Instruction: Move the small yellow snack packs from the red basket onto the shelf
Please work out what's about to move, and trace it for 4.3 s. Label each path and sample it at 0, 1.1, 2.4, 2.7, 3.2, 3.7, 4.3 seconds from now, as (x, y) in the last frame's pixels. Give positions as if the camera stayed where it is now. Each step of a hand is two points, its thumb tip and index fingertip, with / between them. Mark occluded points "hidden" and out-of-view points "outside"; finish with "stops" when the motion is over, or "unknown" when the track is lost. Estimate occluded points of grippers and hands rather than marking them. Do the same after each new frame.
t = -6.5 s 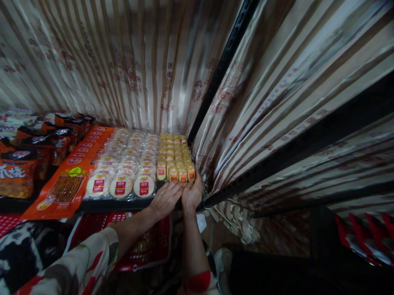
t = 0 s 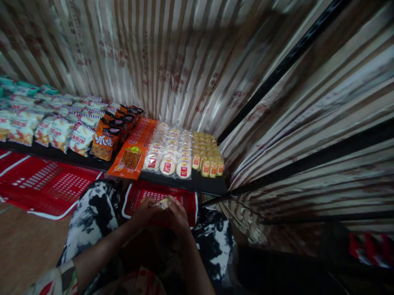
small yellow snack pack: (163, 203) (178, 191) (190, 182) (188, 184) (190, 186) (188, 187) (197, 185)
left hand: (159, 206)/(156, 207) (174, 200)/(173, 200) (182, 185)/(187, 180) (182, 183)/(188, 179) (180, 183)/(187, 181) (184, 183)/(186, 181) (191, 182)/(195, 180)

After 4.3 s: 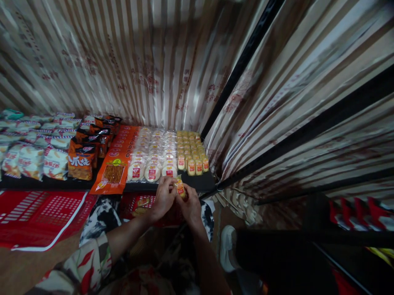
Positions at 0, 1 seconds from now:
small yellow snack pack: (180, 188) (187, 173)
left hand: (174, 187)/(177, 184) (179, 184)/(184, 178)
right hand: (177, 193)/(180, 185) (185, 176)/(191, 171)

